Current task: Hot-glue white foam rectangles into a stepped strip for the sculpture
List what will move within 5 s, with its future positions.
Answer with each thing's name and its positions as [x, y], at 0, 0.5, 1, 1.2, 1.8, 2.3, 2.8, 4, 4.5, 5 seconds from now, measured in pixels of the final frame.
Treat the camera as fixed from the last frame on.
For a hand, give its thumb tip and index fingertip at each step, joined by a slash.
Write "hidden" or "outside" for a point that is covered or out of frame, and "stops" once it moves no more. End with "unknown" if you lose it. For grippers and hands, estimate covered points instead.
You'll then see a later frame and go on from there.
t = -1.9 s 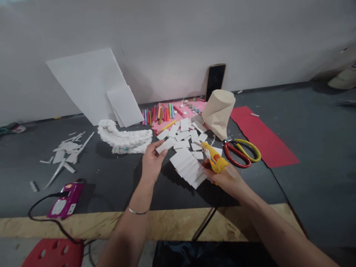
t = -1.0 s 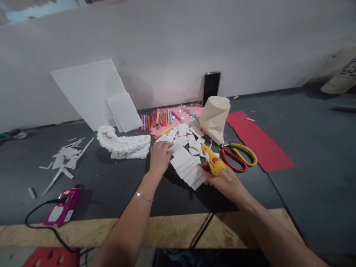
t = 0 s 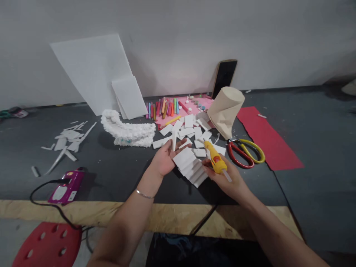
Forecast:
yellow hot glue gun: [216, 159] [214, 157] [216, 157] [215, 158] [220, 156] [220, 155] [212, 175] [211, 175] [213, 174] [221, 172]
stepped white foam strip: [190, 167] [192, 170] [195, 172] [194, 172] [196, 166] [197, 164] [192, 159] stops
left hand: [172, 139]/[180, 138] [175, 138]/[182, 136] [178, 139]/[186, 136] [177, 139]/[186, 136] [171, 139]/[172, 137] [195, 160]/[196, 160] [189, 155]/[188, 157] [192, 156]/[189, 159] [191, 157]/[188, 160] [189, 156]/[189, 154]
right hand: [204, 167]/[206, 161] [203, 165]/[207, 161] [204, 166]/[206, 161] [204, 167]/[205, 162] [205, 163]/[208, 158] [206, 161]/[209, 158] [201, 180]/[201, 182] [196, 180]/[201, 183] [199, 180]/[202, 183] [205, 176]/[210, 180]

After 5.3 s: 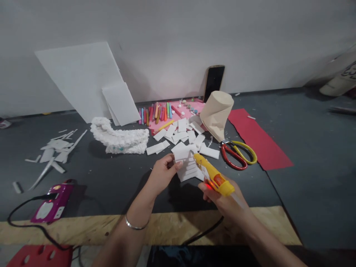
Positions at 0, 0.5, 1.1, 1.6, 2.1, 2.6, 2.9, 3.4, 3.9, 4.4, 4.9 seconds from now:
yellow hot glue gun: [215, 176] [202, 181] [205, 178] [207, 177] [212, 174] [216, 174] [208, 178] [210, 176] [204, 178] [215, 175] [216, 153]
left hand: [183, 162]/[182, 164] [185, 163]/[182, 166] [183, 162]/[182, 166] [184, 162]/[182, 165] [183, 162]/[182, 163] [182, 161]/[183, 159] [183, 161]/[182, 162] [184, 162]/[183, 164] [184, 163]/[182, 164] [182, 161]/[182, 161] [184, 160]/[186, 154]
right hand: [198, 182]/[204, 186] [188, 188]/[196, 192] [190, 186]/[196, 189] [191, 185]/[197, 189] [195, 181]/[200, 185] [198, 180]/[204, 185] [192, 185]/[198, 189] [192, 183]/[199, 188] [188, 185]/[194, 190] [198, 180]/[203, 185] [198, 161]/[201, 157]

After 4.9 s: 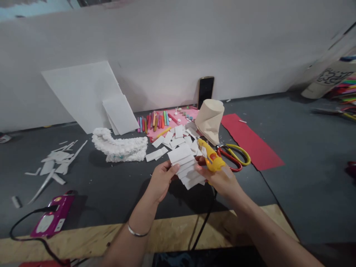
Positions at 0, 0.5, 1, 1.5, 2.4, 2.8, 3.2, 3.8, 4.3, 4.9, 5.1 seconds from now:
yellow hot glue gun: [211, 156] [213, 160] [209, 163] [209, 163] [206, 165] stops
stepped white foam strip: [186, 165] [190, 171] [189, 174] [189, 174] [187, 177] stops
white foam rectangle: hidden [161, 157] [166, 160] [150, 158] [153, 157] [161, 160] [174, 166] stops
left hand: [182, 164]/[184, 159] [162, 155]/[158, 149] [164, 157]/[162, 158] [150, 151]/[157, 155] [154, 151]/[153, 157] [158, 154]/[161, 156] [173, 162]/[168, 165] stops
right hand: [195, 165]/[198, 161] [198, 167]/[202, 163] [198, 172]/[199, 168] [198, 172]/[199, 168] [196, 175]/[196, 171] [196, 175]/[196, 170] [195, 175]/[196, 171] stops

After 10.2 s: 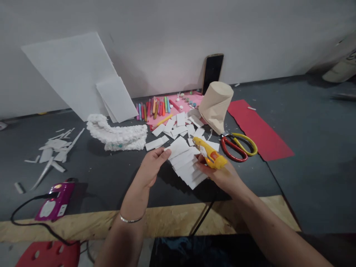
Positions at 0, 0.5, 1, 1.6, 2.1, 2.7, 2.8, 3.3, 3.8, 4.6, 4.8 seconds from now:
yellow hot glue gun: [211, 154] [210, 153] [213, 151] [214, 151] [213, 151] [224, 147] [225, 147] [217, 165] [203, 176] stops
stepped white foam strip: [187, 164] [187, 164] [189, 177] [192, 177] [192, 177] [185, 168] [185, 168] [184, 164] stops
white foam rectangle: [176, 148] [176, 149] [184, 159] [189, 160] [189, 160] [181, 151] [181, 152] [183, 148] stops
left hand: [172, 149]/[173, 154] [173, 150]/[174, 153] [184, 159]/[180, 163] [188, 161]/[183, 164] [187, 159]/[182, 164] [182, 152]/[182, 152] [181, 151]/[181, 152] [185, 157]/[182, 151] [187, 158]/[183, 152] stops
right hand: [195, 163]/[198, 157] [196, 161]/[197, 159] [198, 159]/[200, 159] [197, 160]/[201, 158] [197, 159]/[202, 159] [210, 149]/[207, 150] [212, 149]/[208, 149] [202, 170]/[204, 175] [189, 183]/[195, 187] [187, 183]/[195, 187] [186, 183]/[193, 187]

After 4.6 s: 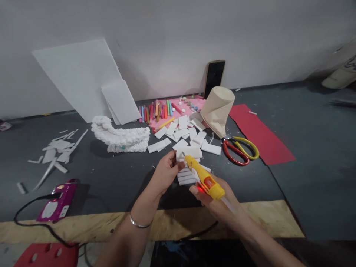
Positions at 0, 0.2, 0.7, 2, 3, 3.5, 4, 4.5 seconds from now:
yellow hot glue gun: [205, 178] [204, 178] [204, 178] [205, 176] [214, 174] [197, 175] [211, 174] [205, 174]
left hand: [191, 163]/[187, 155] [191, 163]/[187, 155] [191, 163]/[187, 156] [185, 160]/[184, 155] [187, 159]/[184, 153] [187, 161]/[184, 155] [185, 158]/[183, 151] [186, 158]/[184, 151]
right hand: [190, 185]/[198, 190] [189, 185]/[196, 189] [189, 185]/[197, 190] [189, 183]/[196, 189] [198, 179]/[200, 183] [184, 183]/[192, 190] [196, 180]/[197, 182] [192, 180]/[192, 180]

